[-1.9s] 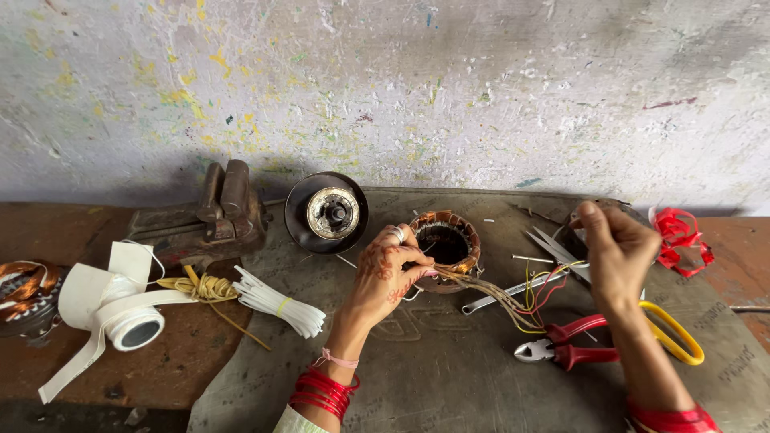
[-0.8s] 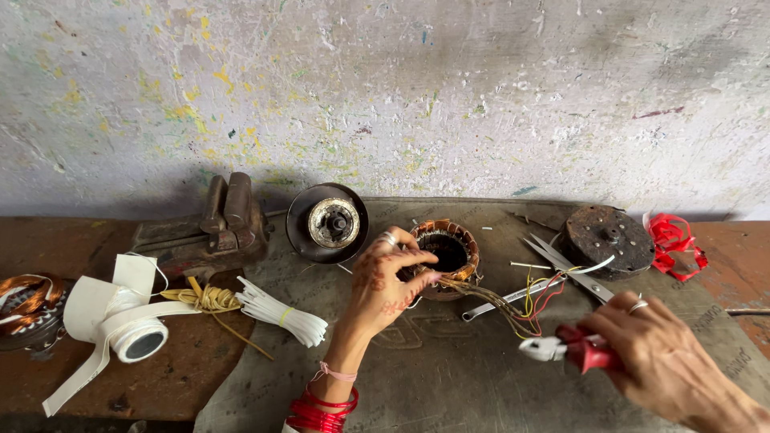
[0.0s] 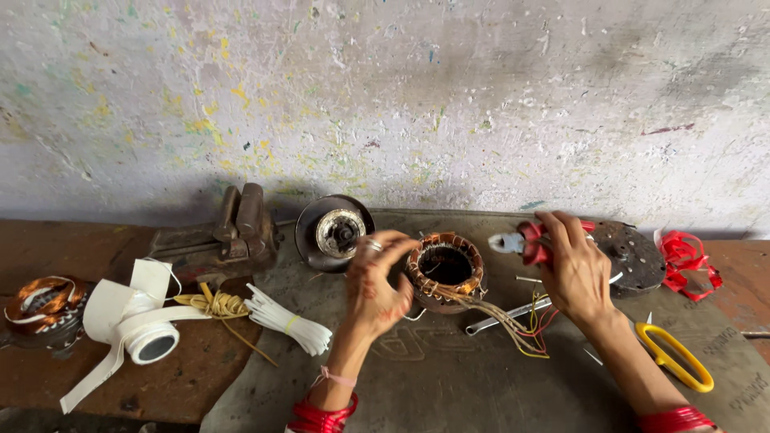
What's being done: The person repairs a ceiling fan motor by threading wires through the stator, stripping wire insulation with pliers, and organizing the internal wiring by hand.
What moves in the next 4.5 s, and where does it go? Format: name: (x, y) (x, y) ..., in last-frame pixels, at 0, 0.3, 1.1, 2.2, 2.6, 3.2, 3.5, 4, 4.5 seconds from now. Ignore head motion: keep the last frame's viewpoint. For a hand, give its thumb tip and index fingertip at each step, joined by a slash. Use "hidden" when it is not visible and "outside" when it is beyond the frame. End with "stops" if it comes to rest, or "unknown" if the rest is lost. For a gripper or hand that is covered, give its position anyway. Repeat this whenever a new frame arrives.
red-handled pliers: (533, 243) (555, 240) (513, 268) (497, 265) (492, 265) stops
copper-wound stator with coloured lead wires: (445, 269) (443, 266) (430, 255) stops
left hand: (401, 278)/(414, 247) (433, 313)/(434, 271) (460, 294)/(445, 262) (459, 311)/(447, 271) (458, 309)/(445, 279) stops
right hand: (548, 260)/(542, 214) (558, 254)/(561, 217) (523, 281)/(516, 233) (510, 275)/(500, 227) (509, 275)/(496, 224) (507, 267)/(496, 232) (507, 267)/(497, 235) (507, 266)/(497, 238) (498, 263)/(496, 253)

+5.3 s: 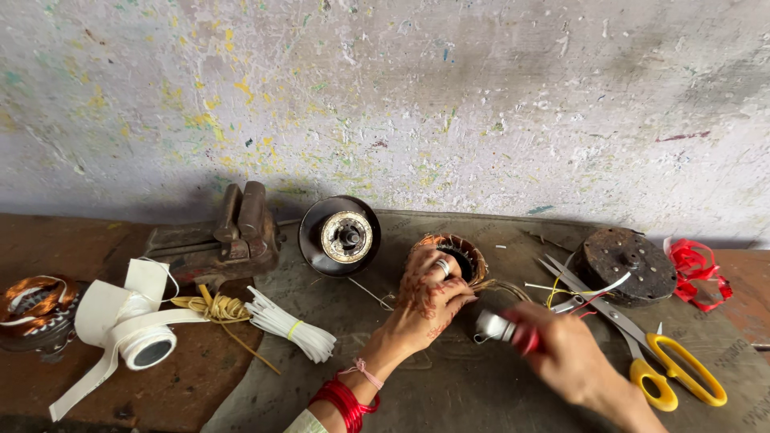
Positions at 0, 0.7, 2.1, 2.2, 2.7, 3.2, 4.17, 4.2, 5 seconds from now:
red-handled pliers: (520, 333) (499, 376) stops
left hand: (476, 299)/(467, 292) (451, 269)/(444, 262) (447, 273)/(454, 271) (446, 270)/(454, 267) (449, 271)/(455, 270) (450, 272)/(455, 272) (458, 269)/(460, 265) (459, 270)/(460, 266) (472, 306)/(464, 294)
right hand: (531, 347)/(506, 317) (488, 277)/(473, 265) (471, 303)/(461, 287) (475, 306)/(463, 290) (474, 307)/(471, 300) (486, 305)/(494, 300) (476, 307)/(472, 299) (475, 308)/(473, 301) (489, 291)/(483, 279)

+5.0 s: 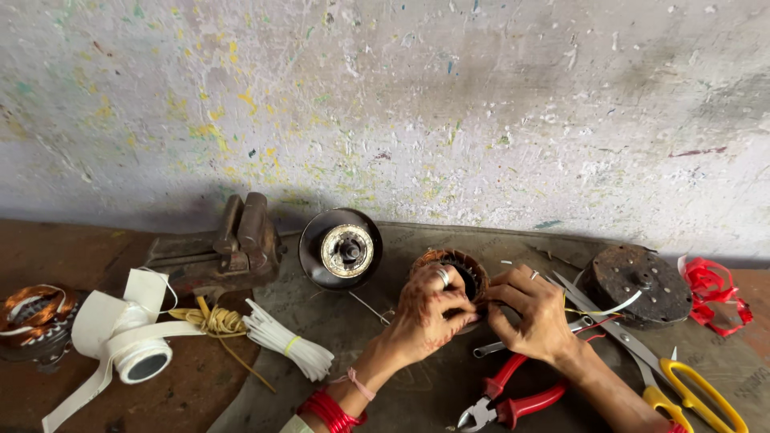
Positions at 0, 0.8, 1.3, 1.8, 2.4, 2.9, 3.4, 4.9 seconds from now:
left hand: (477, 320)/(469, 308) (464, 328)/(451, 320) (467, 305)/(460, 298) (477, 320)/(468, 296) (469, 291)/(457, 295) (459, 286)/(452, 290) (450, 268)/(452, 269) (487, 297)/(480, 290)
right hand: (495, 305)/(489, 293) (493, 300)/(485, 281) (480, 311)/(474, 299) (490, 287)/(486, 278) (494, 286)/(492, 279) (492, 290)/(487, 278) (473, 309)/(467, 285) (505, 271)/(505, 264)

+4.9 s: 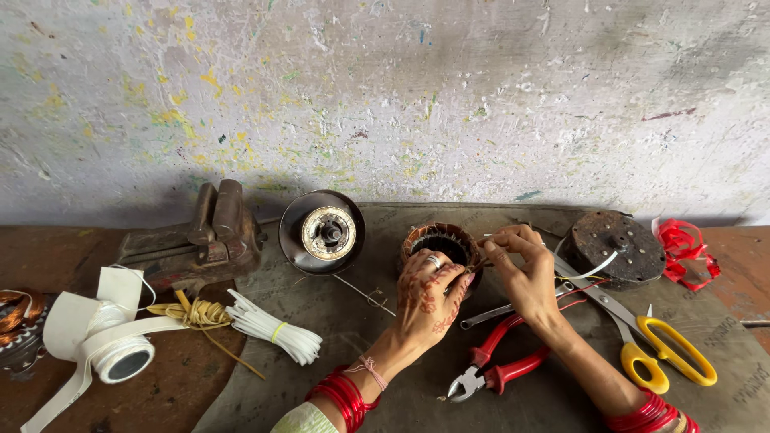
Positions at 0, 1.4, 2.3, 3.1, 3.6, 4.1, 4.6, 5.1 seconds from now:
red-handled pliers: (492, 367) (492, 367) (492, 367) (492, 367) (492, 367) (492, 367) (498, 366) (508, 319)
left hand: (470, 275)/(463, 268) (462, 274)/(461, 259) (465, 279)/(461, 276) (462, 274)/(458, 268) (466, 286)/(472, 263) (463, 293)/(455, 289) (454, 293)/(446, 299) (451, 285)/(440, 286)
right hand: (487, 248)/(487, 242) (490, 281)/(486, 266) (486, 272)/(486, 264) (468, 297)/(471, 273) (485, 276)/(487, 269) (489, 295)/(491, 272) (536, 389)/(484, 333) (534, 338)/(521, 286)

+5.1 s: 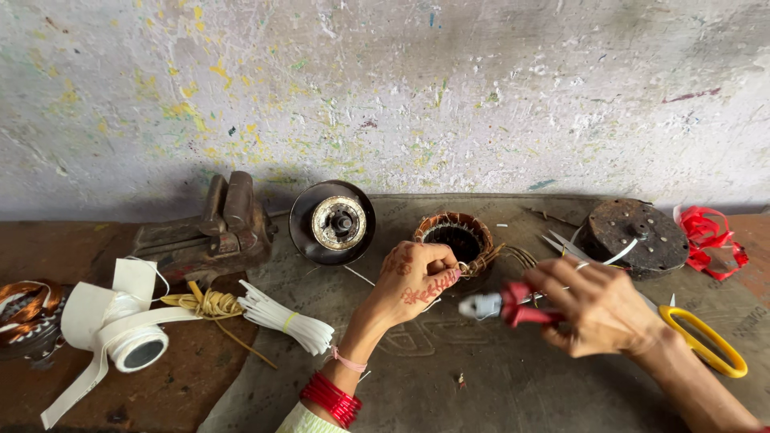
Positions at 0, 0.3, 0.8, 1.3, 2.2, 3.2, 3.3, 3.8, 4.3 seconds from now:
red-handled pliers: (517, 306) (526, 274) (532, 279) (518, 266) (520, 278) (520, 283) (522, 283) (522, 274) (519, 273)
left hand: (459, 272)/(448, 274) (453, 255)/(450, 258) (466, 268)/(461, 276) (476, 277)/(473, 284) (470, 270)/(465, 280) (471, 278)/(468, 289) (474, 277)/(469, 286) (472, 267)/(473, 268) (477, 272)/(479, 274)
right hand: (545, 326)/(530, 272) (547, 290)/(545, 248) (533, 279)/(542, 242) (526, 269)/(532, 226) (513, 276)/(541, 262) (526, 287)/(532, 259) (526, 288)/(533, 254) (534, 275)/(535, 241) (527, 271)/(528, 239)

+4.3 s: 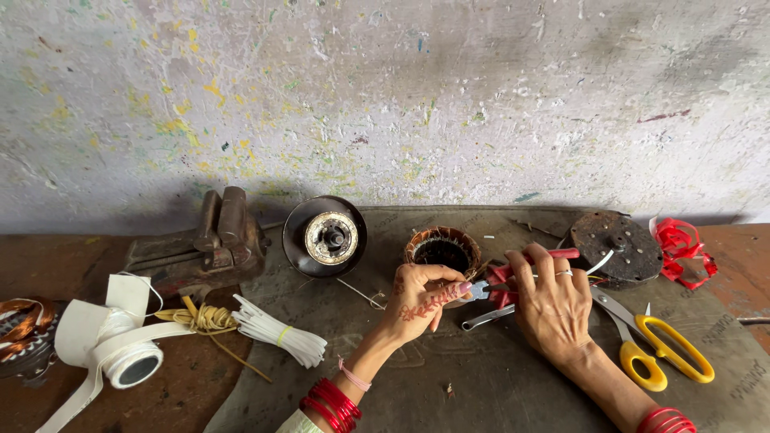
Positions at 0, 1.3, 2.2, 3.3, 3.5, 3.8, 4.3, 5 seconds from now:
red-handled pliers: (505, 284) (502, 293) (510, 287) (510, 298) (510, 298) (500, 333) (488, 341) (488, 341)
left hand: (465, 283)/(468, 285) (460, 278)/(459, 286) (462, 286)/(463, 291) (456, 279)/(458, 287) (455, 277)/(455, 289) (402, 250)/(406, 260) (459, 278)/(454, 260) (469, 294)/(476, 277)
right hand: (513, 282)/(513, 251) (507, 298)/(514, 267) (529, 284)/(521, 252) (503, 298)/(525, 282) (504, 301)/(525, 284) (496, 320)/(499, 298) (503, 360)/(486, 308) (481, 356)/(485, 324)

